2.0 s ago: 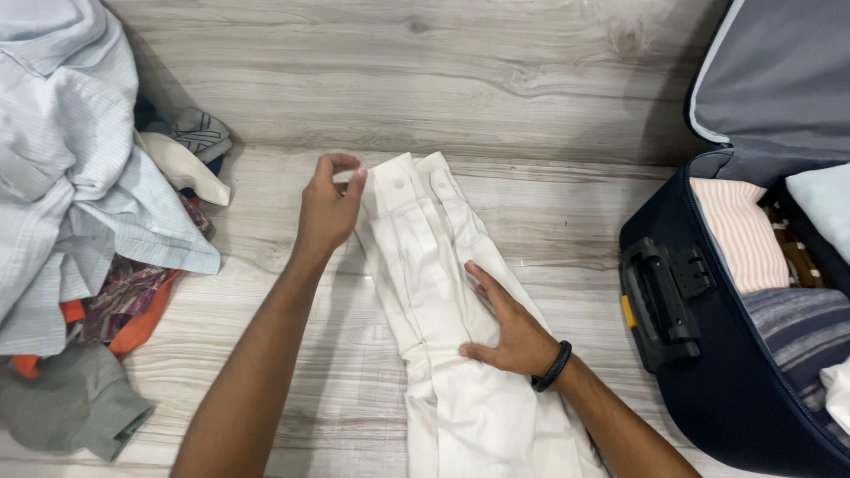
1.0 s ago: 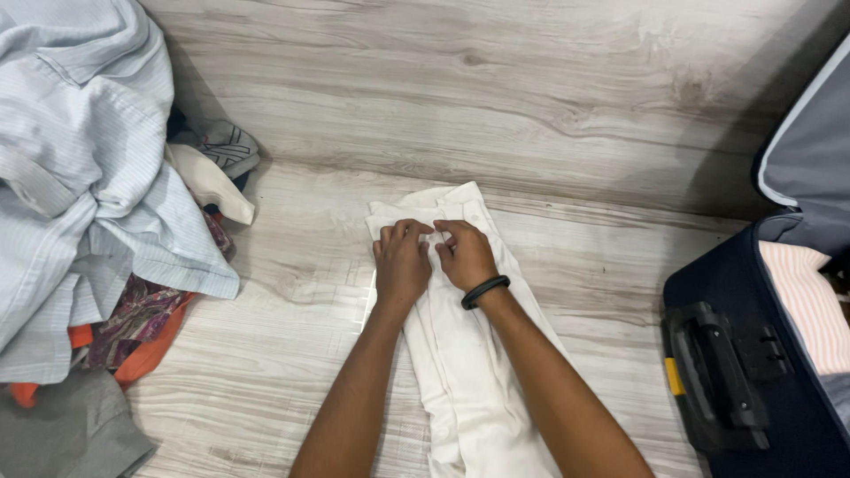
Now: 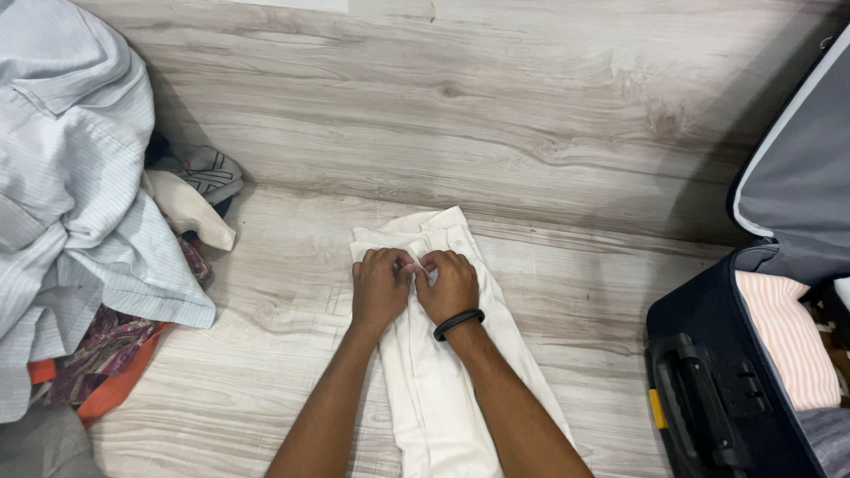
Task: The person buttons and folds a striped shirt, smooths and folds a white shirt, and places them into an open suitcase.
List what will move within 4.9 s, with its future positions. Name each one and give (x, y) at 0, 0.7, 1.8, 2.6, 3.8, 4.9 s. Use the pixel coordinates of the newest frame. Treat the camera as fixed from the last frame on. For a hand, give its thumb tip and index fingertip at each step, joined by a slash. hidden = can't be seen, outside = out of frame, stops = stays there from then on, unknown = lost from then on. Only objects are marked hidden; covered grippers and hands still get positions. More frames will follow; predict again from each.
left hand: (411, 267)/(409, 265) (408, 267)/(404, 266) (411, 265)/(410, 259) (419, 263)/(416, 240) (437, 258)/(437, 266) (430, 263)/(427, 261)
right hand: (419, 271)/(424, 265) (415, 272)/(419, 270) (416, 270)/(419, 264) (481, 256)/(480, 234) (434, 268)/(436, 260) (430, 268)/(440, 270)

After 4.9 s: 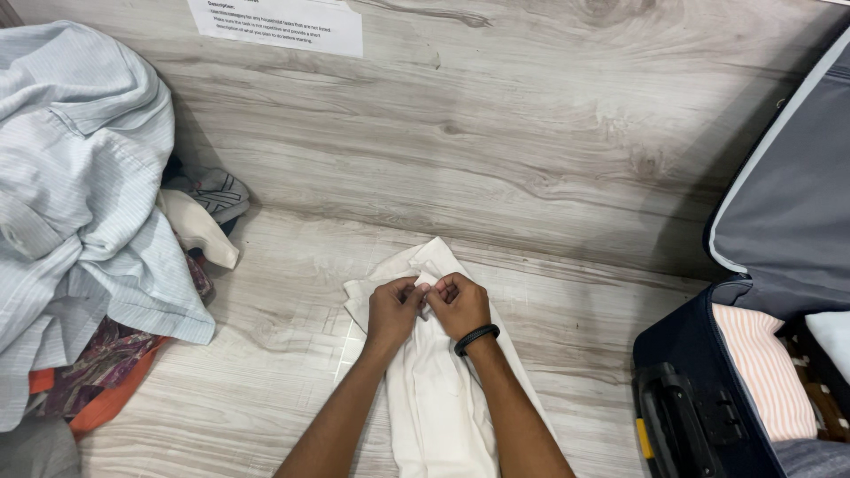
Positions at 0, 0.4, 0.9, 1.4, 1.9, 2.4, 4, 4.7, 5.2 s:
off-white button-up shirt: (438, 378) (438, 375) (439, 379) (440, 386) (441, 387) (443, 386) outside outside (433, 473)
left hand: (427, 286)/(425, 283) (425, 285)/(419, 281) (423, 284)/(422, 280) (400, 285)/(412, 271) (419, 303)/(407, 273) (397, 279)/(392, 272) unknown
right hand: (427, 291)/(436, 293) (432, 288)/(435, 289) (422, 298)/(434, 278) (437, 286)/(446, 274) (448, 283)/(454, 275) (465, 271)/(469, 269) (718, 264)/(737, 221) (513, 474)/(516, 456) (595, 430)/(603, 421)

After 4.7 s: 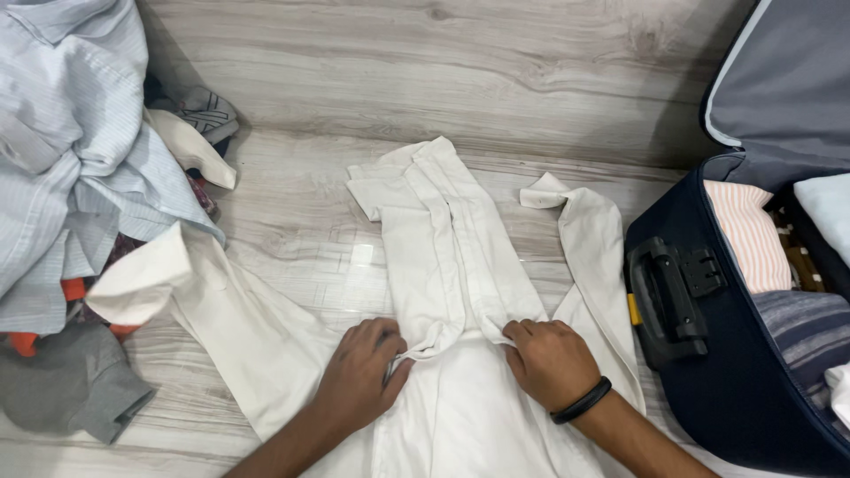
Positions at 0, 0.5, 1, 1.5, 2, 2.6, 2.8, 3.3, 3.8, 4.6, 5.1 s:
off-white button-up shirt: (458, 358) (436, 352) (431, 352) (432, 338) (425, 340) (414, 319) (410, 312) (422, 306) (422, 288) (416, 277) (421, 283)
left hand: (407, 365)/(399, 353) (279, 372)/(262, 384) (337, 305)/(311, 293) (280, 277)/(265, 282) (352, 263)/(342, 237) (370, 284)/(340, 241) (377, 274)/(353, 227) (395, 275)/(382, 225) (403, 265)/(391, 218) (404, 304)/(393, 256) (398, 409)/(409, 327)
right hand: (508, 348)/(511, 335) (582, 309)/(590, 302) (513, 276)/(528, 263) (542, 255)/(556, 256) (490, 252)/(488, 227) (452, 295)/(468, 244) (446, 285)/(457, 235) (444, 283)/(452, 234) (435, 283)/(442, 231) (452, 307)/(453, 262) (476, 409)/(458, 330)

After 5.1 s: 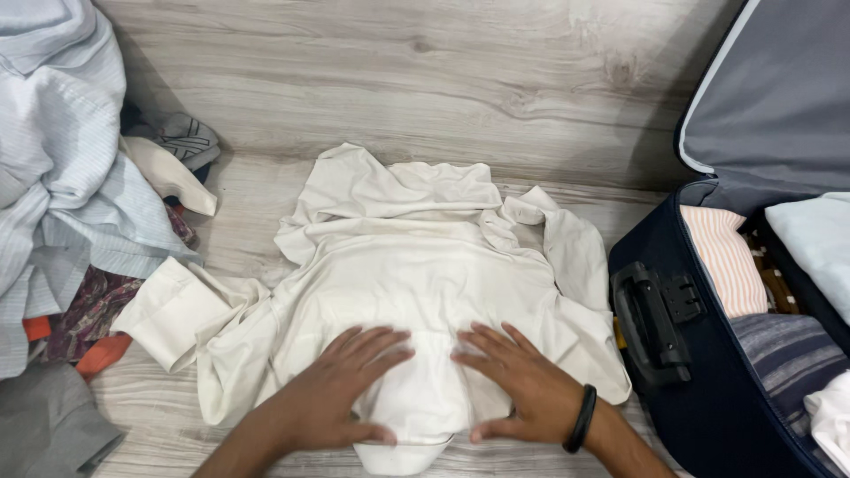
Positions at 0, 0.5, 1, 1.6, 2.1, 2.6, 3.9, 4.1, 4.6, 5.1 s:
off-white button-up shirt: (414, 299) (418, 277) (558, 295) (486, 235) (450, 321) (454, 310) (450, 304) (454, 307) (446, 309) (453, 323)
left hand: (392, 428)/(402, 344) (394, 355)/(390, 340) outside outside (438, 292)/(418, 266) (388, 415)/(386, 402) (393, 423)/(389, 422) (399, 431)/(392, 428) (375, 450)/(368, 449) (427, 359)/(415, 348)
right hand: (471, 427)/(452, 345) (470, 361)/(471, 347) (808, 109)/(727, 64) outside (464, 326)/(477, 299) (512, 407)/(507, 372) (513, 434)/(504, 417) (475, 449)/(460, 410) (515, 417)/(520, 409) (483, 360)/(489, 343)

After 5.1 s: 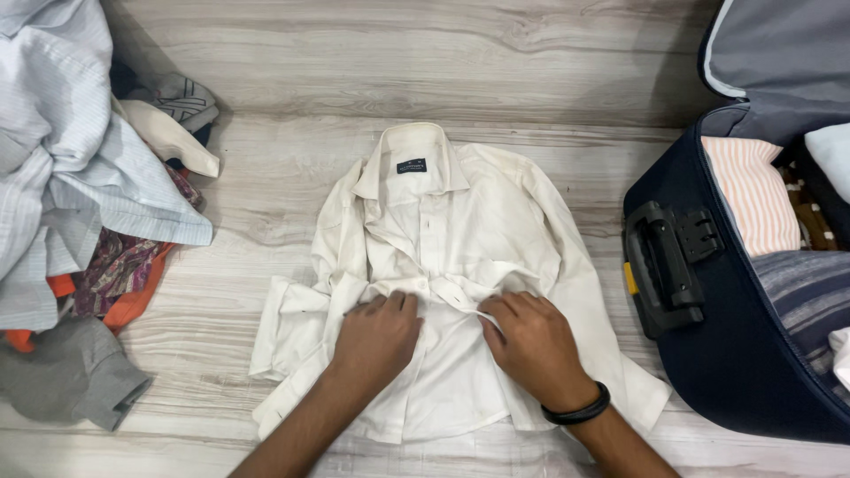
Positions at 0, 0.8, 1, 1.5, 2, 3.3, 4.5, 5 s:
off-white button-up shirt: (445, 285) (434, 292) (436, 294) (435, 295) (403, 295) (417, 286) (539, 122) (455, 262)
left hand: (421, 324)/(408, 313) (347, 379)/(340, 370) (346, 383)/(336, 374) (393, 298)/(381, 293) (232, 271)/(211, 268) (385, 138)/(370, 127) (403, 211)/(380, 175) (382, 183)/(373, 163)
right hand: (478, 322)/(484, 304) (589, 311)/(602, 331) (580, 310)/(596, 297) (540, 266)/(552, 276) (543, 261)/(566, 245) (494, 258)/(545, 198) outside (492, 331)/(529, 238)

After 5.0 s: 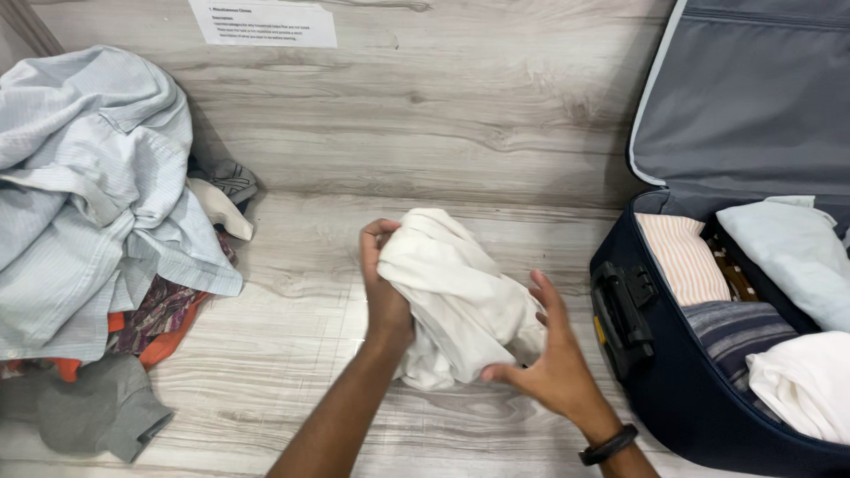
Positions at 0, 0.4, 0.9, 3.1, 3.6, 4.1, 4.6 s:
off-white button-up shirt: (458, 299) (466, 308) (370, 304) (162, 118) hidden hidden hidden
folded white garment: (805, 382) (805, 382) (805, 382) (805, 382) (805, 382) (830, 399) outside
left hand: (407, 238)/(400, 224) (463, 316)/(433, 256) (388, 365)/(380, 331) unknown
right hand: (487, 359)/(516, 285) (460, 336)/(481, 300) (409, 364)/(393, 320) (569, 213)/(546, 164) (809, 395)/(786, 330) (809, 425)/(797, 379) (847, 288)/outside

